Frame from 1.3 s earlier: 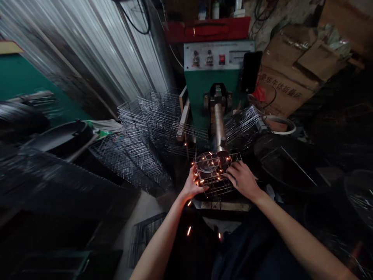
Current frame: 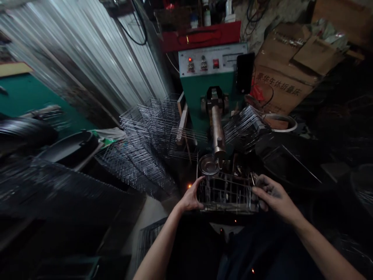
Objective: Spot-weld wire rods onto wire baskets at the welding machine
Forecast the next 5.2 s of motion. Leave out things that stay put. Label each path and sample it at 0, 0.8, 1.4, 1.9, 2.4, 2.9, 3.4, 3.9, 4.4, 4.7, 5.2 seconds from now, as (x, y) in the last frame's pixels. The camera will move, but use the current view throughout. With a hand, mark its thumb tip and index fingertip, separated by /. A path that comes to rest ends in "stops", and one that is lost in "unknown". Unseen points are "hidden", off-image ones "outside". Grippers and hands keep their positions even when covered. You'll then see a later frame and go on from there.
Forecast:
wire basket: (227, 191) (227, 187) (224, 181) (223, 177) (218, 170) (220, 180) (224, 200) (227, 186) (225, 182) (221, 175) (218, 172)
left hand: (206, 206)/(204, 175) (225, 200)/(215, 173) (224, 187)/(213, 165) (221, 177)/(210, 157) (209, 182)/(194, 151) unknown
right hand: (251, 188)/(255, 188) (237, 200)/(226, 196) (232, 186)/(224, 183) (227, 174)/(228, 175) (248, 170)/(244, 168) (259, 194)/(255, 187) (228, 206)/(225, 207) (235, 195)/(225, 190) (232, 185)/(224, 181) (228, 174)/(229, 173) (227, 165)/(227, 166)

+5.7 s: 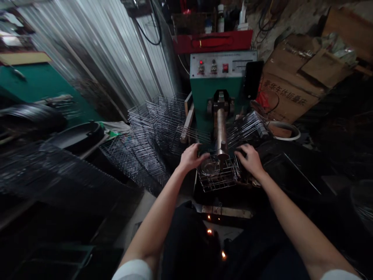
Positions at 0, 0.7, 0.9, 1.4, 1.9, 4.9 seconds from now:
wire basket: (218, 171) (221, 165) (221, 167) (224, 169) (219, 180) (224, 192)
left hand: (209, 158)/(204, 146) (190, 158)/(189, 161) (208, 188)/(207, 186) (234, 185)/(218, 175) (217, 213)/(208, 195) (227, 210)/(231, 206)
right hand: (234, 153)/(233, 152) (236, 146)/(238, 150) (237, 145)/(240, 149) (241, 148)/(244, 153) (241, 156)/(243, 160) (318, 257)/(319, 257)

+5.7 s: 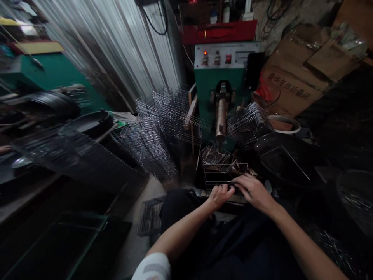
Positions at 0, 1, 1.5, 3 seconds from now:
wire basket: (225, 177) (224, 174) (223, 169) (217, 155)
short wire rod: (228, 182) (220, 177) (218, 171) (219, 156)
left hand: (227, 191)/(231, 187) (227, 187)/(227, 184) (225, 182)/(226, 178) (221, 168)/(225, 164)
right hand: (236, 185)/(230, 185) (229, 179)/(222, 174) (230, 174)/(220, 170) (225, 153)/(224, 155)

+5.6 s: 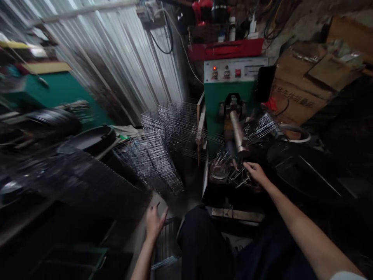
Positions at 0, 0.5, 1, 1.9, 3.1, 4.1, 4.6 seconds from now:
wire basket: (233, 170) (285, 237) (261, 245) (261, 245) (261, 245) (284, 263) (278, 271)
rectangular wire frame: hidden (207, 139) (210, 145) (207, 140) (225, 181) (288, 266) (283, 272)
rectangular wire frame: hidden hidden hidden (265, 130) outside (287, 256) (277, 257)
left hand: (165, 208)/(163, 200) (193, 137)/(192, 133) (195, 133)/(193, 133) (197, 123)/(196, 124) (201, 197)/(199, 190) (239, 247)/(234, 233) (235, 244)/(232, 227)
right hand: (243, 163)/(243, 170) (296, 200)/(307, 210) (291, 228)/(288, 224) (286, 130)/(280, 128) outside (319, 228)/(308, 214) (297, 219)/(289, 204)

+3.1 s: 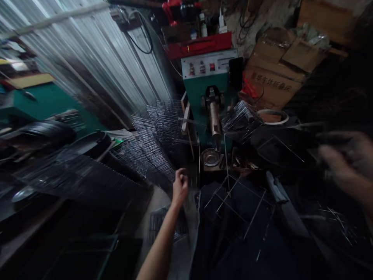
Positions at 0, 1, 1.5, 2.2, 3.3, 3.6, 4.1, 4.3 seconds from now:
wire basket: (239, 212) (246, 209) (242, 214) (242, 215) (240, 208) (241, 208) (242, 208) (240, 203)
rectangular wire frame: (207, 162) (248, 209) (244, 213) (243, 215) (241, 209) (242, 210) (243, 209) (241, 204)
rectangular wire frame: (297, 148) (247, 203) (240, 205) (243, 213) (240, 206) (220, 193) (243, 205) (241, 201)
left hand: (187, 176)/(187, 171) (214, 203)/(213, 197) (210, 200)/(211, 193) (215, 207)/(214, 198) (213, 200)/(211, 190) (179, 206)/(171, 190) (215, 190)/(207, 178) (215, 192)/(211, 181)
right hand: (311, 154)/(313, 144) (269, 181)/(265, 174) (256, 179)/(253, 170) (264, 194)/(259, 185) (261, 197)/(257, 188) (270, 189)/(266, 176) (263, 188)/(259, 178) (261, 187)/(256, 178)

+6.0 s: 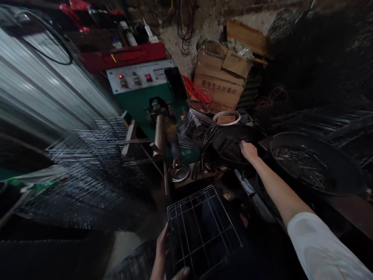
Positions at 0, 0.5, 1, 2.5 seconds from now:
bent wire rod: (233, 142) (269, 115) (226, 264) (210, 277)
left hand: (184, 264)/(168, 225) (182, 262)/(168, 226) (154, 253)/(168, 227) (170, 237)/(170, 224)
right hand: (241, 145)/(242, 144) (276, 130)/(276, 127) (250, 214)/(247, 211) (231, 218)/(230, 218)

